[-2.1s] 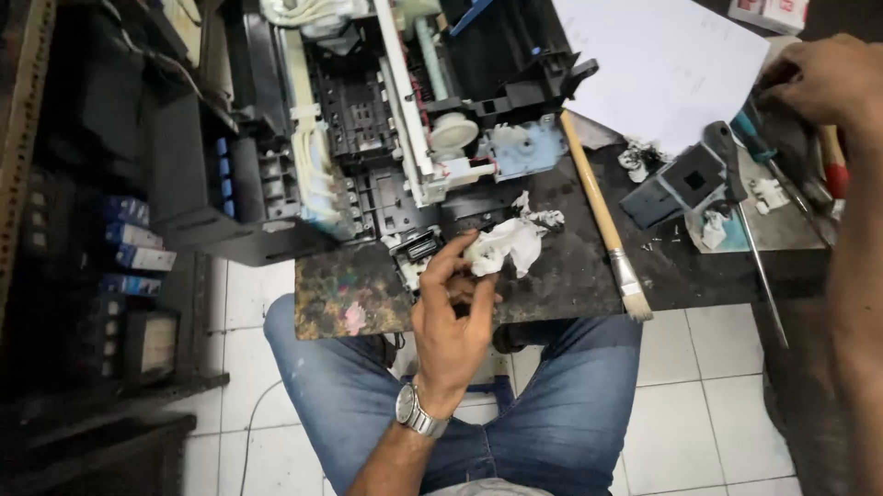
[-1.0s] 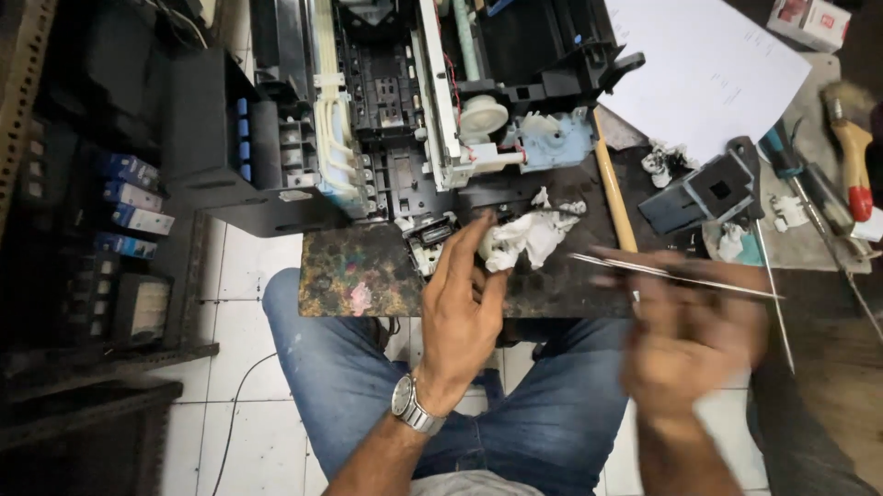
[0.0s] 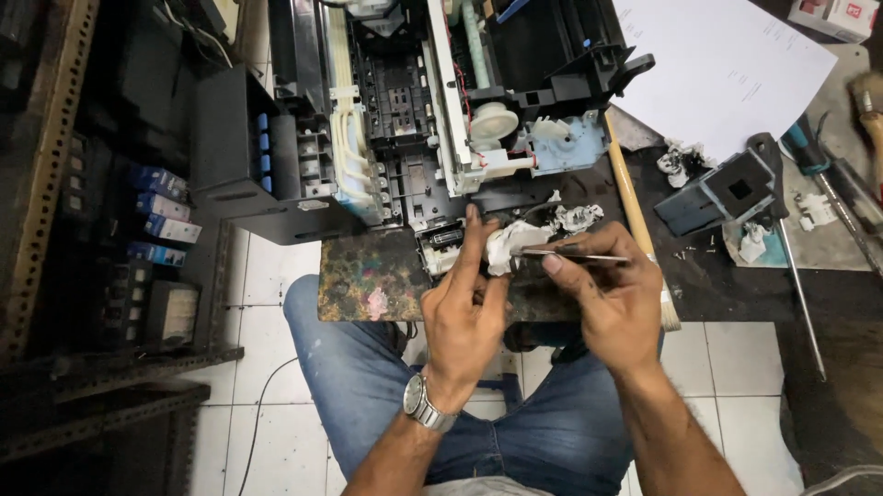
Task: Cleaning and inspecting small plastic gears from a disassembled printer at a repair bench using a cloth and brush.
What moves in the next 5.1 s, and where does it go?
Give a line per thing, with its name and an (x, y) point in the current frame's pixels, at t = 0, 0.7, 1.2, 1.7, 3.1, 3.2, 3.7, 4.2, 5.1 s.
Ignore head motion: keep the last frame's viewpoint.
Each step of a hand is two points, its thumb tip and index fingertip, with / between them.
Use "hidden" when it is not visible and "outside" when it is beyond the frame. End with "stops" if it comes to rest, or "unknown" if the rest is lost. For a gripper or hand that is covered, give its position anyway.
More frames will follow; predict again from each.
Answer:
metal tweezers: (574, 256) (580, 242) (586, 239) (580, 245) (590, 217) (591, 216) (591, 224) (582, 239) (578, 271)
left hand: (495, 273)/(473, 213) (492, 272)/(478, 208) (488, 266)/(471, 206) (487, 267)/(476, 202) (497, 268)/(492, 208) (497, 267)/(489, 207) (498, 270)/(493, 212) (501, 271)/(493, 211) (505, 271)/(493, 227)
right hand: (549, 259)/(570, 258) (559, 241)/(578, 245) (553, 244)/(571, 240) (557, 248)/(578, 246) (555, 227)/(577, 220) (556, 228)/(579, 221) (557, 232)/(579, 228) (545, 251)/(559, 249) (560, 281)/(572, 277)

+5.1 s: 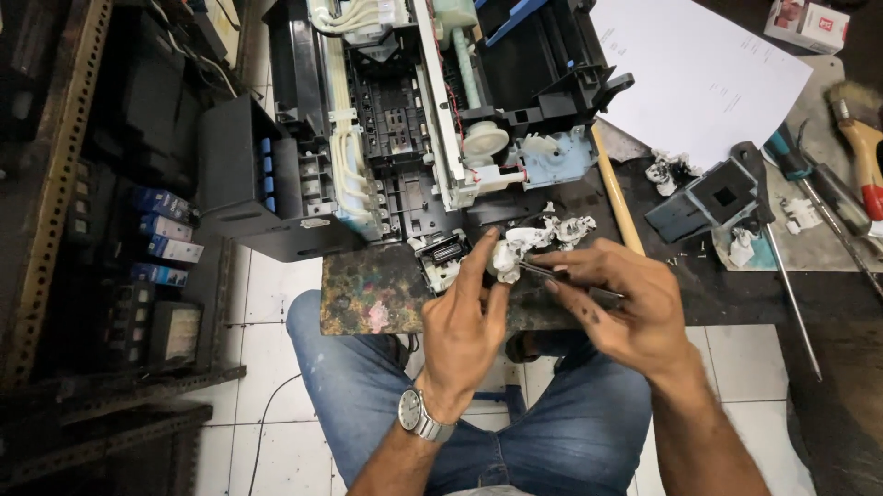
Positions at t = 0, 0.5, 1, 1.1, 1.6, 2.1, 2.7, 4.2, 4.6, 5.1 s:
metal tweezers: (568, 280) (680, 248) (650, 248) (663, 248) (685, 240) (532, 285) (547, 246) hidden (610, 302) (567, 311)
crumpled white cleaning tissue: (519, 249) (594, 210) (603, 217) (596, 215) (603, 226) (603, 226) (603, 226) (594, 257) (595, 252) (542, 263)
left hand: (500, 282)/(486, 240) (503, 281)/(475, 233) (506, 284)/(491, 259) (507, 282)/(491, 258) (506, 279)/(476, 246) (501, 284)/(485, 248) (504, 283)/(490, 244) (508, 282)/(492, 256) (511, 282)/(488, 260) (513, 283)/(505, 256)
right hand: (552, 290)/(564, 285) (660, 248)/(692, 261) (628, 251)/(646, 246) (640, 251)/(659, 242) (662, 248)/(652, 232) (529, 302)/(513, 266) (546, 249)/(538, 238) (591, 274)/(591, 250) (593, 275)/(577, 249) (564, 276)/(542, 256)

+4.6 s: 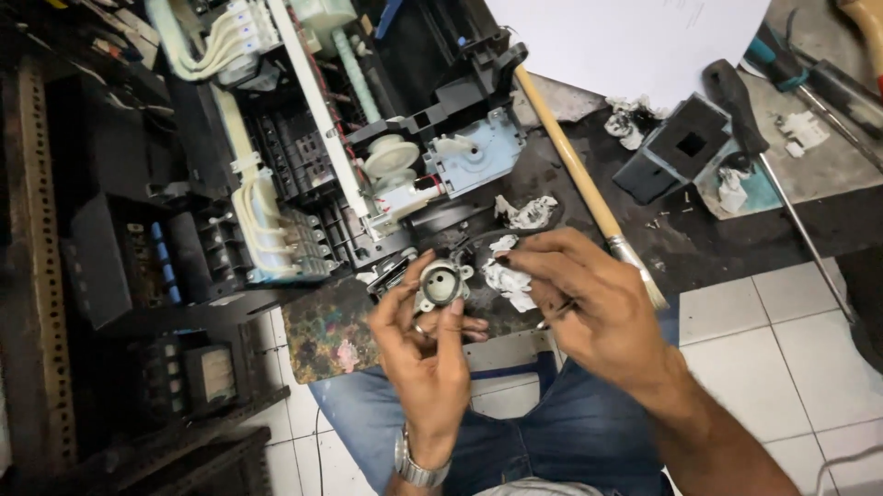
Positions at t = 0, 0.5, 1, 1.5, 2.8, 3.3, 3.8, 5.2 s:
metal tweezers: (559, 311) (514, 329) hidden hidden (664, 266) (667, 260) (666, 257) (514, 346)
crumpled white cleaning tissue: (508, 278) (457, 298) (459, 306) (515, 259) (539, 261) (544, 257) (551, 248) (462, 292)
left hand: (451, 306)/(421, 289) (453, 307)/(430, 287) (454, 305)/(443, 289) (446, 309)/(433, 294) (434, 318)/(441, 306) (453, 312)/(447, 293) (440, 317)/(446, 313) (464, 296)/(434, 258)
right hand: (538, 281)/(511, 258) (507, 288)/(475, 275) (503, 295)/(473, 268) (542, 267)/(525, 228) (649, 260)/(653, 253) (656, 241)/(667, 249) (641, 247)/(661, 246) (508, 331)/(484, 319)

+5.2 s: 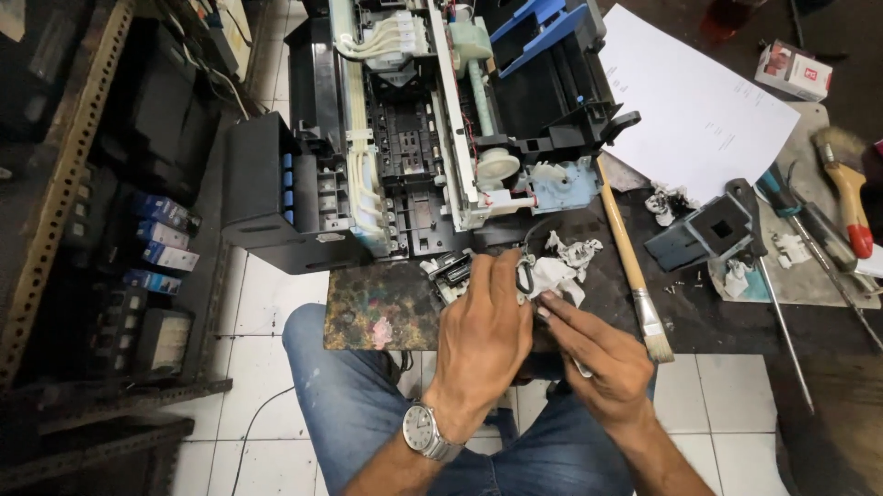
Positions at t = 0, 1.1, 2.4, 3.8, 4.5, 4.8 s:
metal tweezers: (566, 347) (609, 313) (613, 317) (614, 324) (629, 328) (626, 337)
crumpled white cleaning tissue: (555, 280) (558, 281) (564, 278) (567, 277) stops
left hand: (525, 297)/(516, 255) (529, 300)/(529, 257) (534, 293)/(523, 262) (537, 296)/(534, 269) stops
right hand: (561, 334)/(547, 317) (576, 301)/(574, 291) (584, 310)/(592, 298) (590, 329)/(595, 317) (602, 327)/(607, 318) (604, 338)/(606, 322)

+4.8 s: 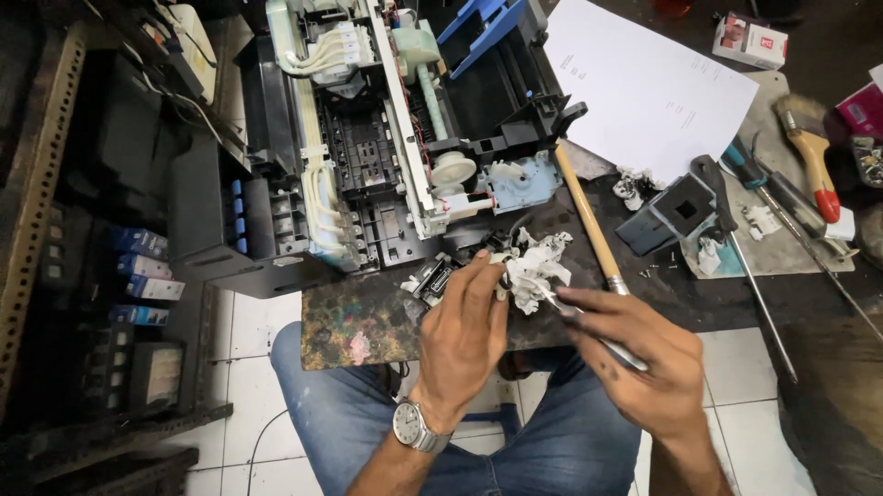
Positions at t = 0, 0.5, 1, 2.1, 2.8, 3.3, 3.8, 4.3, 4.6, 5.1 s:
metal tweezers: (593, 331) (579, 301) (612, 329) (646, 287) (611, 277) (606, 272) (599, 265) (591, 257) (666, 250) hidden
crumpled white cleaning tissue: (535, 274) (537, 277) (540, 302) (572, 257) (561, 253) (533, 254) (531, 250) (533, 252) (604, 236) (574, 222)
round white plastic pump housing with black tube: (499, 270) (502, 272) (509, 271) (503, 264) (501, 262) (493, 260) (499, 260) (500, 255) stops
left hand: (502, 295)/(496, 266) (497, 295)/(500, 267) (497, 291)/(503, 265) (497, 284)/(493, 268) (495, 285)/(503, 272) (499, 286)/(508, 268) (490, 286)/(515, 261) (482, 288)/(510, 263) (498, 276)/(495, 264) (496, 271)/(485, 254)
right hand: (572, 334)/(572, 318) (576, 317)/(574, 300) (592, 336)/(593, 316) (619, 287)/(624, 268) (604, 281)/(595, 257) (579, 309)/(565, 282) (560, 306)/(539, 267) (578, 263)/(566, 248) (647, 261)/(640, 244) (574, 277)/(576, 249)

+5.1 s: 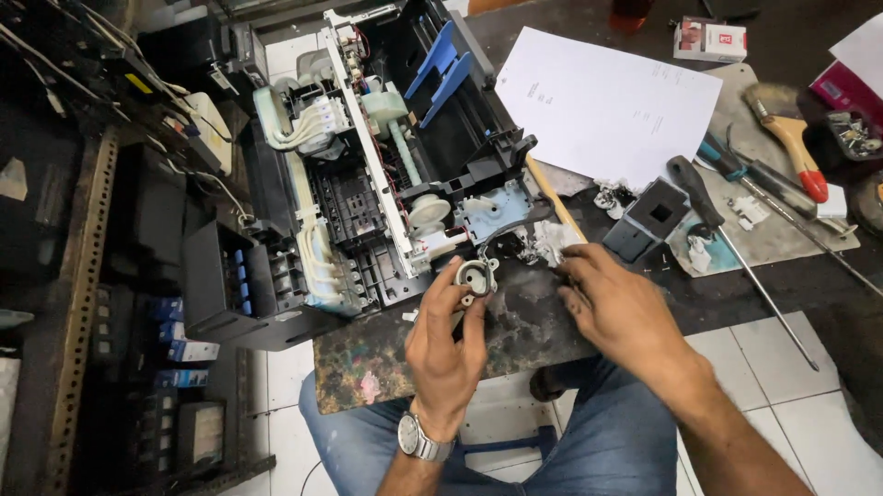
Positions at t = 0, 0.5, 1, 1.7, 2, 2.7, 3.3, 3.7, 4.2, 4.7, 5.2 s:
round white plastic pump housing with black tube: (475, 280) (482, 281) (480, 283) (479, 284) (477, 284) (485, 281) (485, 291) stops
left hand: (478, 300)/(462, 286) (484, 303)/(456, 280) (481, 303)/(462, 289) (478, 300)/(461, 290) (478, 305)/(461, 298) (482, 306)/(474, 277) (488, 311)/(471, 293) (487, 314)/(466, 301) (491, 314)/(468, 302) (491, 314)/(464, 306) (489, 316)/(466, 309)
right hand: (561, 294)/(560, 267) (492, 304)/(491, 287) (481, 289)/(477, 288) (506, 302)/(513, 281) (493, 316)/(476, 297) (491, 318)/(485, 290) (540, 284)/(539, 268) (526, 284)/(529, 271) (541, 295)/(527, 257) (521, 281)/(512, 255) (515, 283)/(515, 258)

